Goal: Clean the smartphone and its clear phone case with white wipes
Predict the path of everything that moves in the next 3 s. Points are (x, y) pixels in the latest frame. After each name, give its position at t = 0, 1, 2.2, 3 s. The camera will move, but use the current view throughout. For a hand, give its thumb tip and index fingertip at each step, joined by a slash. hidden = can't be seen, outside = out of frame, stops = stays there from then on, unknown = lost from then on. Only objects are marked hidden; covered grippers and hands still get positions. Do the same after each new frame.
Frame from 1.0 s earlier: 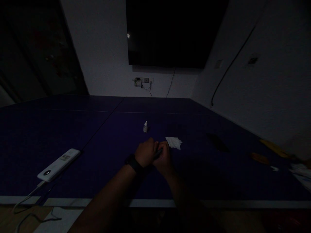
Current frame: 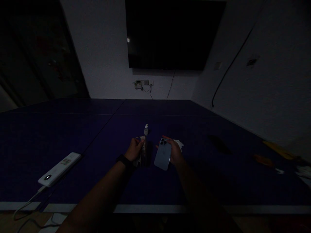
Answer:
blue smartphone: (163, 155) (154, 158) stops
clear phone case: (140, 152) (137, 155) (135, 160) (135, 160)
white wipe: (179, 144) (179, 144) (179, 144) (162, 127)
left hand: (143, 141)/(142, 140) (138, 149)/(134, 148) unknown
right hand: (166, 140)/(163, 137) (154, 145)/(153, 145) (170, 133)/(168, 134) (163, 133)/(164, 134)

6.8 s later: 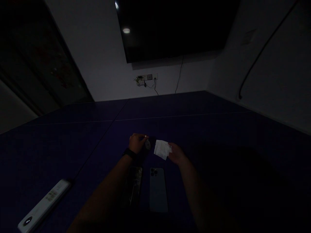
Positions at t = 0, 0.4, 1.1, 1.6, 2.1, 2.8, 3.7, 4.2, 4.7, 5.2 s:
clear phone case: (135, 185) (135, 185) (133, 187) (133, 185) (133, 186) (133, 186) (131, 179) (130, 184) stops
white wipe: hidden (163, 149) (174, 150) (145, 171) (142, 174) (143, 172) (151, 155) (149, 158) (136, 168) (132, 169)
left hand: (147, 137)/(145, 135) (149, 147)/(144, 135) (127, 218)/(131, 165) (128, 218)/(129, 164) (128, 216)/(129, 164) (127, 217)/(129, 164) (133, 179)/(135, 165) (127, 187)/(121, 168) (119, 221)/(122, 164) (124, 214)/(122, 163)

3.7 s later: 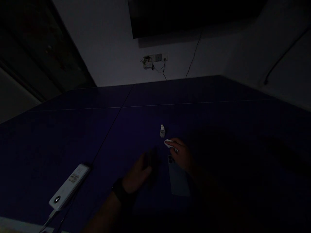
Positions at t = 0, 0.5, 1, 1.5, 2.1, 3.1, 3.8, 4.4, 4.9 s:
clear phone case: (151, 166) (149, 171) stops
white wipe: (170, 144) (167, 146) (153, 155) (147, 155) (148, 160) (149, 158) (151, 157) stops
left hand: (154, 166)/(153, 153) (146, 173)/(138, 155) (142, 202)/(139, 151) (146, 197)/(139, 150) (145, 199)/(139, 150) (145, 198)/(141, 151) stops
right hand: (171, 148)/(163, 144) (169, 149)/(160, 145) (157, 160)/(149, 158) (148, 159)/(144, 161) (147, 163)/(145, 165) (149, 160)/(147, 162) (153, 160)/(149, 161) (149, 159)/(147, 161) (150, 159)/(147, 160)

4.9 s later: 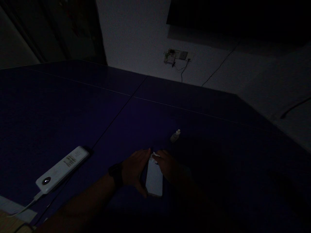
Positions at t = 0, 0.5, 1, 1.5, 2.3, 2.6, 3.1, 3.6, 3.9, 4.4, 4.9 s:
white wipe: (156, 157) (152, 157) (154, 161) (151, 168) (151, 170) (152, 166) (153, 168) (157, 172) (153, 167) (155, 169) (157, 164)
left hand: (146, 203)/(152, 151) (147, 203)/(151, 151) (148, 203)/(152, 153) (148, 199)/(152, 153) stops
right hand: (155, 160)/(151, 160) (153, 163)/(148, 163) (153, 168)/(149, 167) (153, 173)/(148, 171) (153, 174)/(149, 173) (154, 171)/(150, 168) (153, 173)/(148, 171) (158, 175)/(152, 174) (155, 172)/(150, 170) (155, 172)/(151, 171) (156, 170)/(151, 168)

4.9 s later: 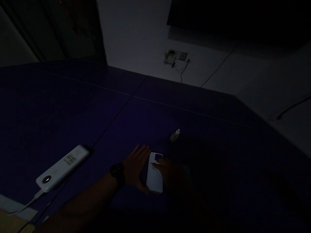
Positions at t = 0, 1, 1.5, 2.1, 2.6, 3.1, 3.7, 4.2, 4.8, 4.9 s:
clear phone case: (155, 173) (155, 172) (155, 172) (155, 174) (155, 173) (152, 174) (151, 170) stops
white wipe: (156, 164) (152, 171) (156, 176) (157, 170) (156, 182) (158, 175) (167, 165) (146, 162) (146, 173) (151, 167)
left hand: (149, 197)/(152, 153) (150, 196)/(153, 153) (150, 195)/(152, 152) (145, 189)/(151, 151) unknown
right hand: (156, 170)/(151, 167) (154, 174)/(150, 173) (157, 178)/(151, 177) (159, 174)/(152, 171) (155, 183)/(150, 182) (159, 179)/(153, 180) (170, 170)/(164, 167) (151, 167)/(144, 165) (148, 171)/(144, 170) (150, 169)/(146, 167)

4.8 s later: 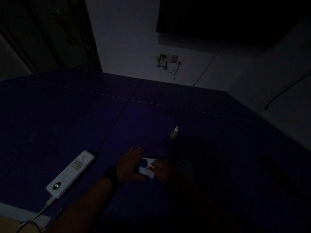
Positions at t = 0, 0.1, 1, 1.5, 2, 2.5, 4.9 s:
white wipe: (151, 172) (155, 165) (150, 163) (158, 169) (160, 161) (158, 168) hidden
right hand: (152, 169)/(148, 168) (155, 167)/(150, 166) (155, 168)/(150, 167) (160, 168)/(153, 168) (162, 166)/(155, 165) (158, 170)/(157, 169) (167, 166)/(164, 168)

